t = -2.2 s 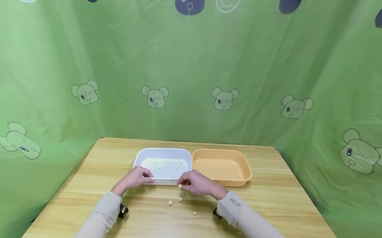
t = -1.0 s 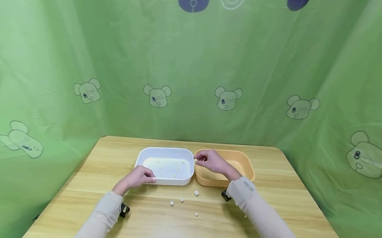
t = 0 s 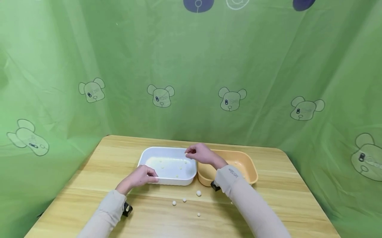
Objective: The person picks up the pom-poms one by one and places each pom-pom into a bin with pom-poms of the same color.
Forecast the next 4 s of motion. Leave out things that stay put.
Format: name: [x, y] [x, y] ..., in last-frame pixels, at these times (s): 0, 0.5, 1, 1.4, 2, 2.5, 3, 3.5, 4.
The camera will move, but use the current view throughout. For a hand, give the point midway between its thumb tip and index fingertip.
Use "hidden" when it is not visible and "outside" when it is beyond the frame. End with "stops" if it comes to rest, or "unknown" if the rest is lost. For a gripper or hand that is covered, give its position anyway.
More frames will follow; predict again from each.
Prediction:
yellow pom-pom: [186, 153] [179, 155] [175, 157] [175, 158] [165, 164] stops
left hand: [168, 180] [168, 180] [168, 180] [168, 181] [168, 180] [168, 181] [171, 179] [182, 187] [185, 203]
right hand: [195, 155] [190, 155] [186, 157] [185, 158] [183, 156] [185, 158] [206, 167] [234, 179] [245, 183]

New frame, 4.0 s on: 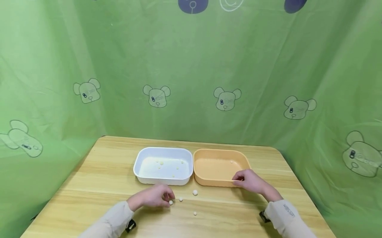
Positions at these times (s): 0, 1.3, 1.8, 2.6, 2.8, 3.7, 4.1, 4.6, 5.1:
medium white pom-pom: [171, 202] [182, 193] [193, 177] [203, 166] [204, 165] [228, 161] stops
left hand: [182, 202] [192, 194] [203, 178] [213, 166] [214, 166] [214, 158] [208, 167] [198, 187] [191, 199]

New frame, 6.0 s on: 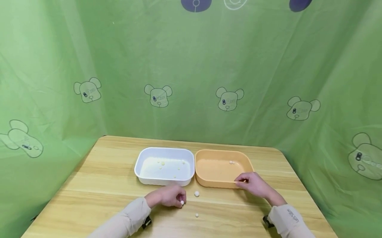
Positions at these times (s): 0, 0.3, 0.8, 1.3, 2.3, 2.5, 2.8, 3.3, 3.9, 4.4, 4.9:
small white pom-pom: [182, 202] [186, 200] [194, 189] [199, 176] [206, 162] [207, 162] [207, 161] [218, 163] stops
left hand: [192, 203] [196, 201] [204, 189] [210, 177] [217, 163] [217, 163] [216, 162] [214, 160] [207, 180] [208, 193] [208, 197]

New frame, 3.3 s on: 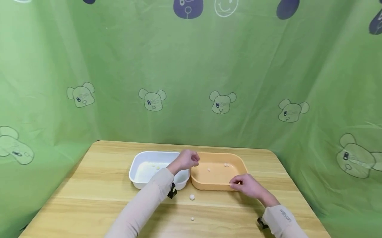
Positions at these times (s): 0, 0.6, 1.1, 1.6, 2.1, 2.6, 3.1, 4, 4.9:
large white pom-pom: [192, 197] [192, 197] [192, 197] [193, 198] [190, 201] [189, 203] [192, 201] [197, 197] [201, 181]
left hand: [208, 162] [202, 183] [203, 196] [203, 200] [201, 202] [200, 204] [202, 201] [207, 198] [212, 182]

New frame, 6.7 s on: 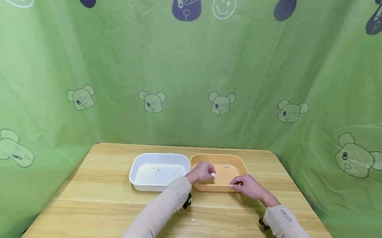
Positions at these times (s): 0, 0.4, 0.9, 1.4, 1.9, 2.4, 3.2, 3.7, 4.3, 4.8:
left hand: [223, 176] [223, 174] [220, 174] [209, 185] [204, 210] [201, 219] [204, 222] [202, 220] [202, 219] [203, 214]

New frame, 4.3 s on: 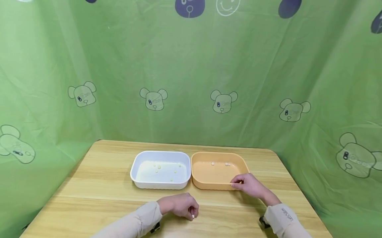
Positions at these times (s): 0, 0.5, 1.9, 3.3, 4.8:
tiny white pom-pom: [193, 216] [195, 211] [203, 199] [208, 183] [208, 175]
left hand: [203, 216] [204, 211] [213, 200] [217, 184] [217, 175]

